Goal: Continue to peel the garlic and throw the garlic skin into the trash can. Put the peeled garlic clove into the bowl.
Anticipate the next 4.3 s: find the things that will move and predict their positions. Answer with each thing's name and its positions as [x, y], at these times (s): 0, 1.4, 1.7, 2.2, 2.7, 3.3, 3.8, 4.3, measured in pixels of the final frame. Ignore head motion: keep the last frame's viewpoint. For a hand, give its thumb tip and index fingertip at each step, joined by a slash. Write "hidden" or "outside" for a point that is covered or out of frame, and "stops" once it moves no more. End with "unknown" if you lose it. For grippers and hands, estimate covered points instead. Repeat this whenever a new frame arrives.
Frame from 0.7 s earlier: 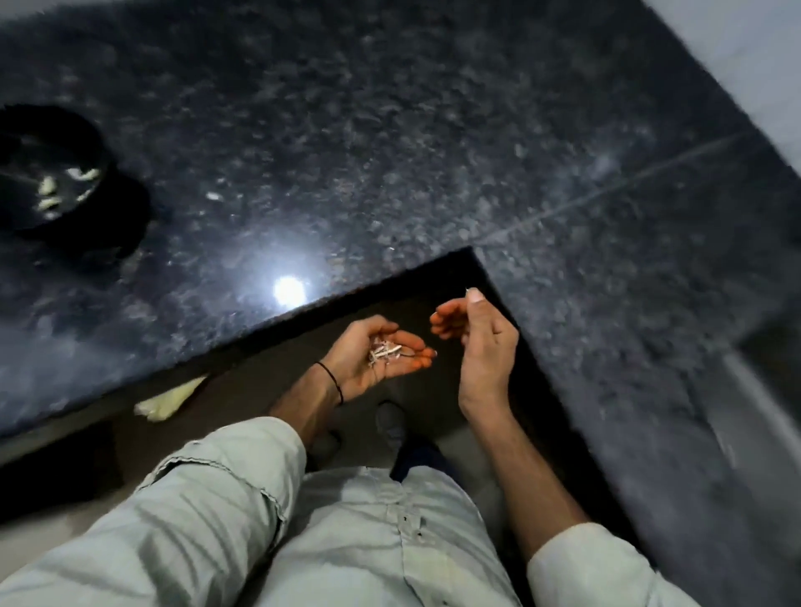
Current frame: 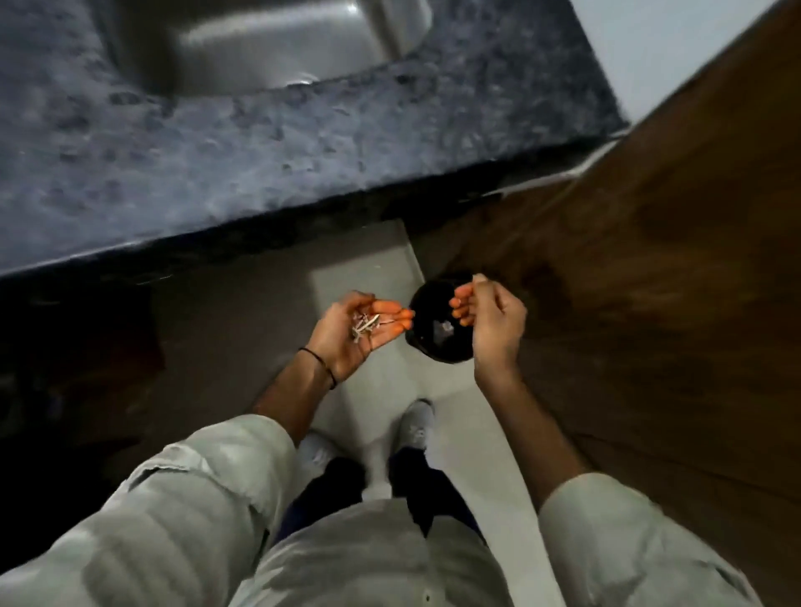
bunch of garlic skins: [365, 325] [456, 308] hidden hidden hidden hidden hidden hidden
left hand: [374, 304]/[403, 316] [458, 307]/[459, 310] [458, 305]/[464, 311] [422, 317]/[419, 313] [71, 504]/[89, 463] outside outside outside
right hand: [479, 281]/[458, 297] [455, 319]/[452, 313] [449, 324]/[443, 317] [448, 323]/[442, 312] [149, 427]/[135, 400] outside outside outside

